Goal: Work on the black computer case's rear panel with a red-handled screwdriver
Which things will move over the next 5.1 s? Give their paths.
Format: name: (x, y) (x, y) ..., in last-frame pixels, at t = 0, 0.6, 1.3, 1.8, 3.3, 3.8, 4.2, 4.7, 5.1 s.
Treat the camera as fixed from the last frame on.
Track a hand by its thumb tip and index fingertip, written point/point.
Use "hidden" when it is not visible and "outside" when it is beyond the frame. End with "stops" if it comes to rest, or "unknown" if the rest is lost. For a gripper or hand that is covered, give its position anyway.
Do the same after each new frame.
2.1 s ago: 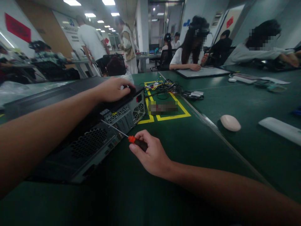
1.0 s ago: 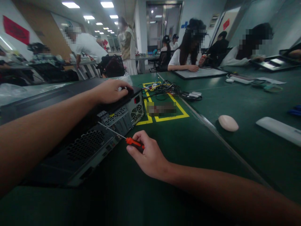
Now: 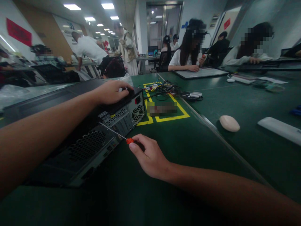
right hand: (129, 144)/(129, 146) (128, 147)/(132, 144) (128, 146)/(130, 146) (126, 150)/(131, 144) (127, 148)/(130, 144) (129, 147)/(132, 144) (128, 147)/(131, 145) (129, 144)/(128, 148) (127, 149)/(131, 145)

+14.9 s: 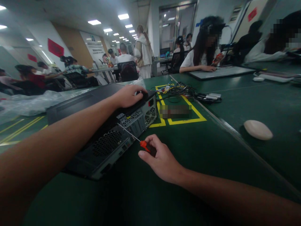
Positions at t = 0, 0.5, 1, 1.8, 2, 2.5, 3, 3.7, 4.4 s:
left hand: (142, 95)/(147, 95) (142, 95)/(147, 94) (142, 95)/(147, 95) (142, 95)/(147, 95) (142, 95)/(147, 95) (142, 95)/(148, 95) (142, 95)/(147, 94) (147, 96)/(149, 94) (151, 100)/(156, 92)
right hand: (141, 151)/(143, 148) (144, 148)/(147, 146) (145, 144)/(143, 145) (143, 148)/(147, 146) (143, 147)/(146, 147) (144, 148)/(148, 146) (147, 142)/(145, 147) (145, 143)/(144, 142) (147, 144)/(147, 142)

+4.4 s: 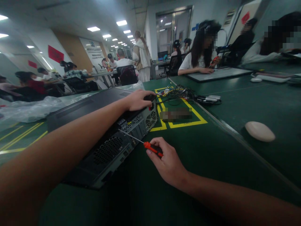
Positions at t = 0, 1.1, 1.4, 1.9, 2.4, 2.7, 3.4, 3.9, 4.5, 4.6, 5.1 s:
right hand: (149, 149)/(149, 147) (148, 150)/(148, 146) (148, 149)/(148, 145) (149, 149)/(147, 146) (146, 156)/(148, 147) (147, 153)/(148, 147) (147, 153)/(148, 148) (148, 150)/(146, 148) (147, 153)/(148, 147) stops

